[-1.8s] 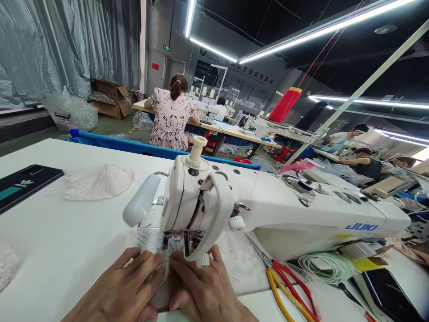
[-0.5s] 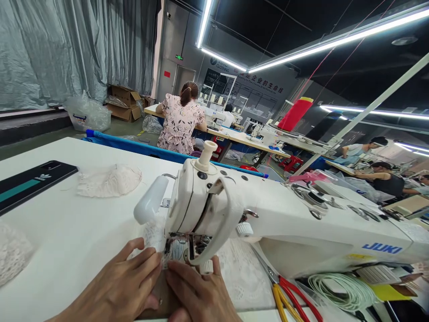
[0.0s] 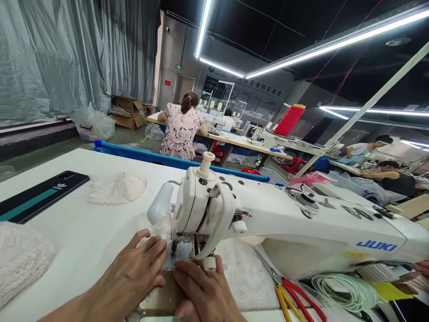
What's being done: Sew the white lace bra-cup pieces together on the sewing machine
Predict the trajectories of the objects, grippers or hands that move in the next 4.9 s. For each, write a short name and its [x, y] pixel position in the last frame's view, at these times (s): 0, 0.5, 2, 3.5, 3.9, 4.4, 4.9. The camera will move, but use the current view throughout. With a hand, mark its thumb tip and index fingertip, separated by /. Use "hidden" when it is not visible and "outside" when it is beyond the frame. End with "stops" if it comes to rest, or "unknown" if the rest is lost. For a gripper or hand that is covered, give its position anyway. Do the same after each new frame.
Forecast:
white lace bra-cup piece: [160, 234] outside [151, 313] [168, 270] [170, 274] [169, 273] [167, 272]
left hand: [168, 266]/[170, 255] outside/[161, 287] [158, 259]/[154, 268] unknown
right hand: [174, 321]/[174, 274] [179, 312]/[177, 312] outside/[171, 291] [172, 299]/[179, 301] [186, 291]/[181, 290] [182, 304]/[177, 310] [181, 305]/[176, 314]

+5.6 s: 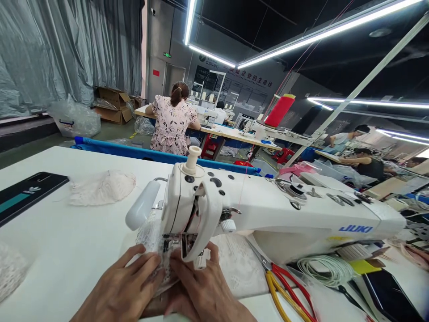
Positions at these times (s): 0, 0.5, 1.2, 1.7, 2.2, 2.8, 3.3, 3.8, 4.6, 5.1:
white lace bra-cup piece: [156, 249] [154, 236] [154, 240] [152, 239] [151, 237] [119, 253] outside hidden hidden hidden
left hand: [158, 278]/[167, 275] [159, 262]/[168, 257] [149, 275]/[164, 274] [146, 272]/[161, 273] [151, 262]/[161, 264] [131, 310]/[134, 289] unknown
right hand: [155, 310]/[168, 262] [166, 290]/[174, 261] [176, 285]/[192, 281] [168, 304]/[169, 273] [167, 309]/[171, 268] [165, 321]/[171, 277] outside unknown

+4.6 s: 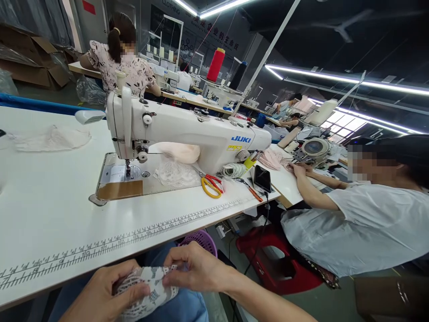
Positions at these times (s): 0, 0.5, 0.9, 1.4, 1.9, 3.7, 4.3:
white lace bra-cup piece: [147, 290] [57, 241] [86, 192] [108, 186] [91, 176] [95, 163] [95, 163]
left hand: [151, 277]/[131, 292] [101, 203]/[87, 214] [112, 178]/[106, 176] [119, 162]/[124, 168] [120, 176]/[131, 180] [120, 177]/[130, 179] [117, 181]/[129, 180]
right hand: [161, 287]/[164, 278] [115, 229]/[128, 230] [127, 192]/[121, 186] [127, 185]/[125, 184] [137, 181]/[135, 183] [133, 174]/[129, 177] [123, 182]/[130, 180]

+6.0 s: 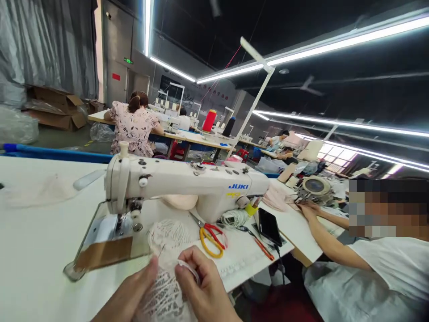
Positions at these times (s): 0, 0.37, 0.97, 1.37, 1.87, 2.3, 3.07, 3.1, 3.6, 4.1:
white lace bra-cup piece: [164, 295] outside outside outside outside outside outside outside outside outside
right hand: [172, 266]/[175, 273] outside outside outside outside outside outside outside outside outside

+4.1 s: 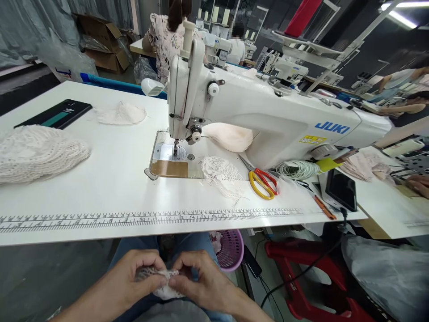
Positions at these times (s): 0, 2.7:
white lace bra-cup piece: [163, 283] [154, 143]
left hand: [168, 271]/[162, 285] [173, 157]/[175, 162]
right hand: [168, 280]/[170, 283] [180, 159]/[179, 163]

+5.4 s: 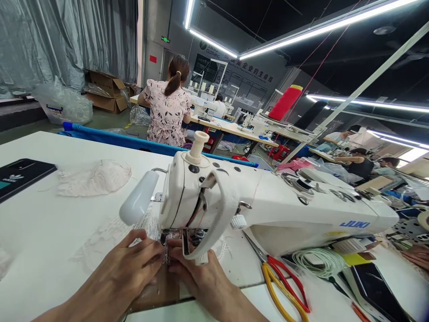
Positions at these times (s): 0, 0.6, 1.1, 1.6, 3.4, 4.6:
white lace bra-cup piece: [221, 247] [221, 247] [221, 247] [221, 247] [228, 245] [181, 300]
right hand: [172, 264]/[167, 261] [166, 270]/[168, 260] [164, 273]/[166, 256] [163, 281]/[166, 265] [200, 277]/[208, 273] [197, 259]/[193, 261]

